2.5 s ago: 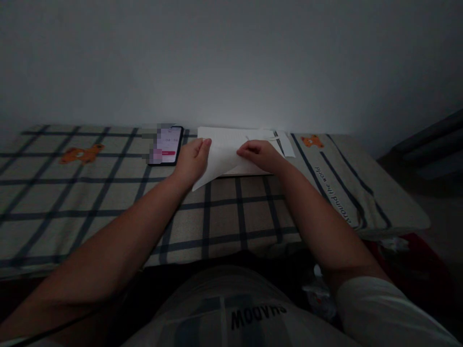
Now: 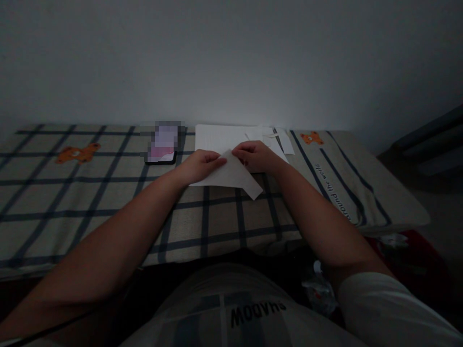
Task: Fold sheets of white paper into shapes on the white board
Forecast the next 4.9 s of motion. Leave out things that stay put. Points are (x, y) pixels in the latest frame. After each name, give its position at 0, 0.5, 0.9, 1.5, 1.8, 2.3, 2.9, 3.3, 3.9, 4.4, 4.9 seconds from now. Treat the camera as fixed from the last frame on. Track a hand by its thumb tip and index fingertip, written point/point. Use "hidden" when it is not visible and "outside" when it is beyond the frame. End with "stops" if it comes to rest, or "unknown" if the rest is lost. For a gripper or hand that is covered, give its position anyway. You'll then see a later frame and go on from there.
folded white paper sheet: (230, 173) (231, 176) (229, 171) (227, 164) (227, 164) (226, 162) (225, 160) (224, 157) (220, 163) (217, 155) (219, 156)
left hand: (227, 161)/(217, 172) (228, 164)/(218, 174) (226, 161)/(216, 171) (223, 153)/(215, 165) (222, 154)/(214, 165) (222, 153)/(216, 163) (220, 151)/(217, 159) (217, 147)/(213, 156) (217, 147)/(215, 150) (205, 137)/(204, 141) (207, 138)/(205, 142)
right hand: (231, 154)/(235, 160) (231, 152)/(236, 159) (232, 152)/(235, 160) (234, 150)/(235, 156) (234, 151)/(237, 157) (234, 150)/(235, 155) (234, 148)/(237, 153) (237, 149)/(239, 153) (234, 155)/(237, 160) (241, 144)/(246, 152) (240, 143)/(246, 150)

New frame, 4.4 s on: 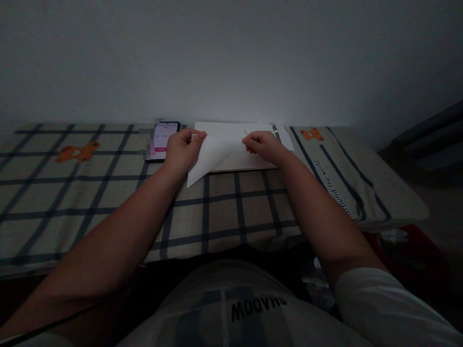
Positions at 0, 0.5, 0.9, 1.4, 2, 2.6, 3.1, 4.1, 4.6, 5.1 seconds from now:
folded white paper sheet: (216, 152) (218, 154) (227, 171) (221, 188) (224, 190) (225, 193) (225, 190) (234, 163) (233, 153) (227, 149)
left hand: (204, 135)/(203, 138) (205, 135)/(204, 140) (221, 156)/(219, 158) (227, 160)/(220, 167) (226, 157)/(220, 167) (228, 161)/(218, 171) (225, 156)/(218, 167) (223, 155)/(216, 157) (213, 144)/(209, 146) (208, 141)/(206, 140)
right hand: (240, 141)/(246, 150) (239, 140)/(245, 147) (237, 144)/(243, 148) (227, 155)/(230, 160) (226, 155)/(229, 159) (228, 158)/(229, 161) (224, 153)/(231, 159) (246, 124)/(251, 135) (252, 122)/(257, 132) (242, 131)/(249, 135)

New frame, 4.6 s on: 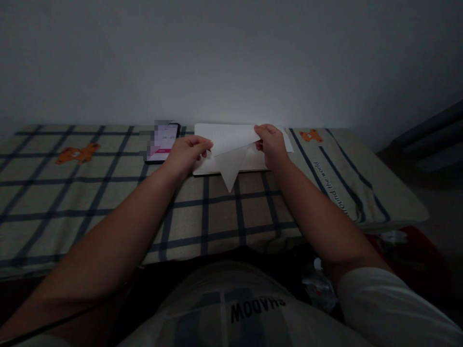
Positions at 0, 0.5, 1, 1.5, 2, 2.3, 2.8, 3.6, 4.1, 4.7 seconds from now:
folded white paper sheet: (233, 154) (227, 150) (230, 147) (230, 141) (229, 138) (227, 131) (223, 126) (217, 119) (215, 142) (223, 169)
left hand: (212, 146)/(209, 147) (208, 142)/(206, 141) (211, 146)/(207, 145) (211, 147)/(206, 145) (209, 143)/(204, 142) (206, 139)/(202, 139) (201, 135)/(195, 135) (198, 134)/(191, 135) (195, 137)/(195, 134) (217, 152)/(216, 150)
right hand: (251, 124)/(257, 134) (241, 133)/(248, 136) (240, 137)/(244, 140) (238, 141)/(240, 140) (236, 144)/(238, 144) (234, 145)/(238, 146) (234, 149)/(236, 146) (236, 157)/(231, 144) (253, 136)/(247, 130) (230, 151)/(230, 155)

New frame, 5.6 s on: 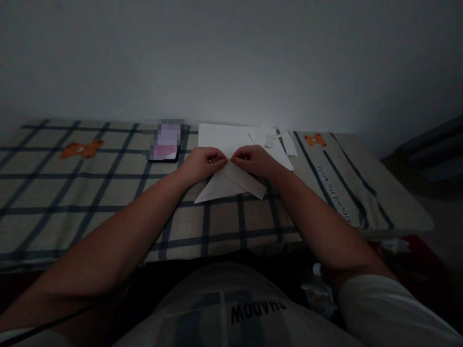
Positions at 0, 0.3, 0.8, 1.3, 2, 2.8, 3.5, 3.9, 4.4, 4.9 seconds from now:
folded white paper sheet: (228, 181) (228, 177) (230, 170) (230, 170) (231, 173) (229, 177) (220, 159) (216, 153) stops
left hand: (227, 162)/(225, 164) (226, 157)/(225, 159) (226, 156)/(222, 160) (227, 157)/(223, 159) (227, 157)/(226, 159) (226, 158)/(222, 162) (210, 140)/(204, 142) (201, 131)/(193, 136) unknown
right hand: (231, 160)/(232, 165) (229, 161)/(233, 162) (233, 154)/(237, 153) (232, 157)/(234, 157) (234, 155)/(235, 158) (233, 160)/(235, 162) (242, 152)/(244, 154) (247, 146)/(250, 148) (249, 143)/(250, 145) (256, 140)/(252, 142)

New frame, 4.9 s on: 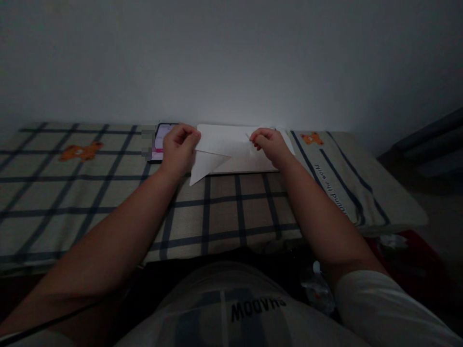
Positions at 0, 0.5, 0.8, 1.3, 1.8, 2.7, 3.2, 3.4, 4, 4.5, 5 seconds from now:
folded white paper sheet: (217, 151) (224, 171) (226, 176) (227, 180) (228, 172) stops
right hand: (254, 140)/(250, 142) (232, 157)/(234, 162) (230, 160)/(231, 164) (231, 165)/(235, 167) (234, 158)/(237, 161) (227, 168)/(231, 158) (232, 163)/(231, 157) (235, 160)/(232, 159) (234, 156)/(235, 158) (230, 154)/(234, 158) (231, 151)/(238, 156)

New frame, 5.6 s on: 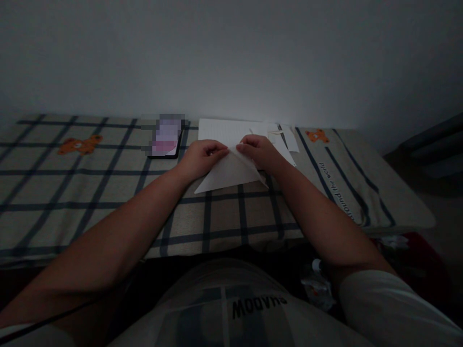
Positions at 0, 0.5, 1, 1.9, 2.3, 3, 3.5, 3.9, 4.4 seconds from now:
folded white paper sheet: (232, 170) (232, 170) (230, 168) (230, 168) (230, 168) (232, 164) (237, 159) (231, 151) (229, 153)
left hand: (228, 152)/(228, 154) (230, 156)/(222, 161) (229, 153)/(225, 158) (228, 156)/(224, 157) (227, 154)/(224, 156) (227, 157)/(227, 152) (237, 170)/(234, 154) (239, 170)/(236, 152) (233, 165)/(232, 165)
right hand: (237, 147)/(245, 152) (234, 145)/(243, 151) (233, 151)/(245, 156) (232, 147)/(249, 153) (235, 155)/(247, 157) (238, 148)/(243, 155) (244, 144)/(249, 152) (242, 144)/(240, 147) (245, 151)/(232, 137)

